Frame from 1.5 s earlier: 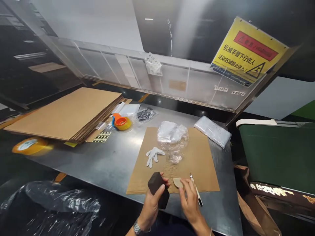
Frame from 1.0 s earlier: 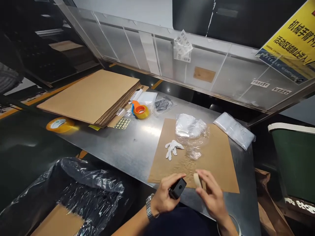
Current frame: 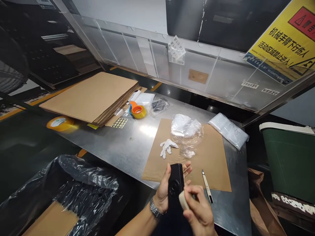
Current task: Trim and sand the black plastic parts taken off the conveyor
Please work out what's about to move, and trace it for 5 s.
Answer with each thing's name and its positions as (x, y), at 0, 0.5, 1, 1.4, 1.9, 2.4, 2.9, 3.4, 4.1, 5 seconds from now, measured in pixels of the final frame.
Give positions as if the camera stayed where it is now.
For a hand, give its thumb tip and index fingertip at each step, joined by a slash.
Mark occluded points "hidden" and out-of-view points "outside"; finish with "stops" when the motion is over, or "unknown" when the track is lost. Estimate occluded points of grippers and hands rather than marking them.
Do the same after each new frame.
black plastic housing: (176, 186) (184, 191) (175, 184) (174, 182) (179, 195) (182, 192) (184, 193) (177, 189) (170, 181) (164, 178)
beige wedge-shaped sanding block: (184, 200) (189, 176) (172, 214) (189, 194) hidden hidden hidden (191, 173) stops
cream utility knife: (207, 187) (207, 187) (207, 187) (207, 187) (207, 187) (207, 187) (207, 187) (205, 183) (211, 188) (187, 226)
left hand: (171, 164)/(189, 167) (181, 171)/(189, 171) (171, 163)/(180, 172) (170, 164)/(180, 171) (181, 212)/(183, 194) (182, 194)/(183, 173) (179, 186)/(181, 170) (174, 177)/(186, 181) (164, 171)/(177, 172) (156, 170)/(169, 167)
right hand: (189, 214)/(186, 193) (191, 184)/(188, 170) (179, 221)/(171, 208) (192, 199)/(190, 191) (190, 173)/(189, 169) (188, 187)/(185, 175) (191, 184)/(186, 174) (196, 178)/(193, 175) (204, 188)/(200, 186) (176, 213)/(177, 231)

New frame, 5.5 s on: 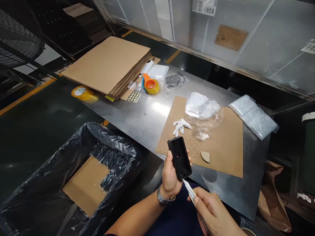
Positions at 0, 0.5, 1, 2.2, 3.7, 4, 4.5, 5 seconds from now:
black plastic housing: (180, 158) (179, 157) (179, 157) (180, 156) (164, 159) (164, 159) (164, 158) (173, 157)
cream utility knife: (194, 199) (195, 196) (193, 195) (193, 192) (182, 185) (183, 185) (182, 185) (197, 184)
left hand: (170, 150)/(185, 149) (170, 150)/(185, 149) (170, 150)/(184, 148) (172, 152)/(183, 148) (149, 161)/(167, 150) (151, 160)/(168, 150) (152, 157)/(168, 149) (164, 150)/(177, 149)
right hand: (191, 194)/(189, 207) (192, 193)/(192, 207) (190, 194)/(192, 209) (190, 191)/(190, 205) (194, 201)/(187, 184) (195, 202)/(187, 185) (194, 201)/(186, 183) (197, 193)/(191, 175)

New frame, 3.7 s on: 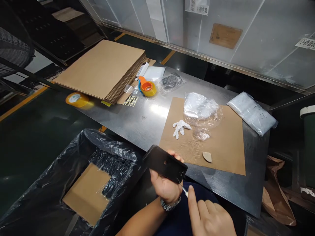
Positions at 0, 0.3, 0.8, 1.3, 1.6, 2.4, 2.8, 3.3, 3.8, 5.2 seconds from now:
black plastic housing: (165, 165) (166, 165) (166, 163) (175, 161) (177, 162) (175, 162) (182, 161) (182, 163) (183, 164) (186, 166)
cream utility knife: (187, 193) (187, 194) (187, 193) (202, 191) (198, 181) (200, 199) (205, 190) (212, 199) (212, 202) (200, 180)
left hand: (151, 168)/(168, 155) (152, 167)/(169, 155) (153, 163)/(169, 154) (165, 155)/(178, 152) (169, 153)/(182, 152) (164, 156)/(179, 151) (174, 151)/(186, 152) (174, 152)/(188, 154) (175, 153)/(188, 155) (179, 155)/(192, 159)
right hand: (200, 206)/(190, 188) (200, 206)/(191, 189) (200, 206)/(190, 187) (202, 197)/(195, 179) (206, 188)/(200, 181) (197, 193)/(193, 201) (210, 197)/(203, 189) (216, 204)/(202, 184) (217, 205)/(203, 186) (193, 182)/(201, 193)

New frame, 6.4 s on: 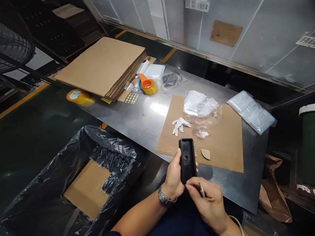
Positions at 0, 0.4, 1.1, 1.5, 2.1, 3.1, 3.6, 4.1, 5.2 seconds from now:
black plastic housing: (188, 161) (195, 169) (200, 179) (193, 171) (193, 167) (189, 167) (198, 181) (200, 193) (201, 169)
cream utility knife: (202, 191) (197, 184) (219, 162) (224, 159) (229, 158) stops
left hand: (181, 150)/(195, 156) (195, 158)/(204, 166) (196, 162)/(209, 172) (190, 157)/(203, 166) (186, 156)/(200, 162) (183, 156)/(196, 159) (195, 166)/(205, 173) (201, 170)/(209, 183) (206, 179)/(198, 155)
right hand: (190, 186)/(186, 188) (191, 185)/(193, 187) (212, 157)/(212, 163) (224, 161)/(225, 156) (200, 185)/(204, 195) (201, 182)/(200, 192) (205, 163)/(203, 161) (204, 181)/(200, 167) (210, 160)/(204, 152)

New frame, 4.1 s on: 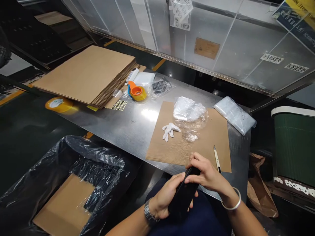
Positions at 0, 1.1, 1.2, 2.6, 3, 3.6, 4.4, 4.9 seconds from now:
black plastic housing: (184, 193) (187, 170) (186, 169) (182, 159) (185, 162) (188, 166) stops
left hand: (185, 171)/(193, 182) (190, 180)/(184, 157) (189, 179)/(182, 156) (178, 156)/(180, 149) (176, 166)/(181, 153) (179, 170)/(185, 157) (182, 170)/(186, 162) (180, 169)/(184, 162)
right hand: (187, 180)/(185, 168) (194, 160)/(190, 154) (193, 159)/(189, 158) (180, 152)/(184, 146) (191, 145)/(187, 146) (194, 150)/(193, 148) (193, 153)/(194, 149) (196, 151)/(191, 148)

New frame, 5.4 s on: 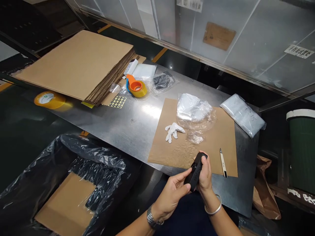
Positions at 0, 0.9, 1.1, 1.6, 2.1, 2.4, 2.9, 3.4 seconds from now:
black plastic housing: (195, 172) (185, 152) stops
small clear plastic bag: hidden (192, 109) (192, 109) (190, 129) (190, 148) (192, 145) (183, 144) (187, 159)
left hand: (192, 185)/(193, 168) (180, 156)/(178, 152) (178, 148)/(179, 145) (189, 136)/(190, 124) (186, 144)/(185, 151) (185, 144)/(189, 150) (174, 140)/(178, 139) (177, 148)/(175, 144)
right hand: (202, 156)/(198, 151) (193, 115)/(195, 114) (196, 113)/(197, 114) (191, 134)/(192, 140) (196, 147)/(200, 154) (200, 146)/(201, 151) (188, 155)/(182, 155) (184, 157)/(184, 159)

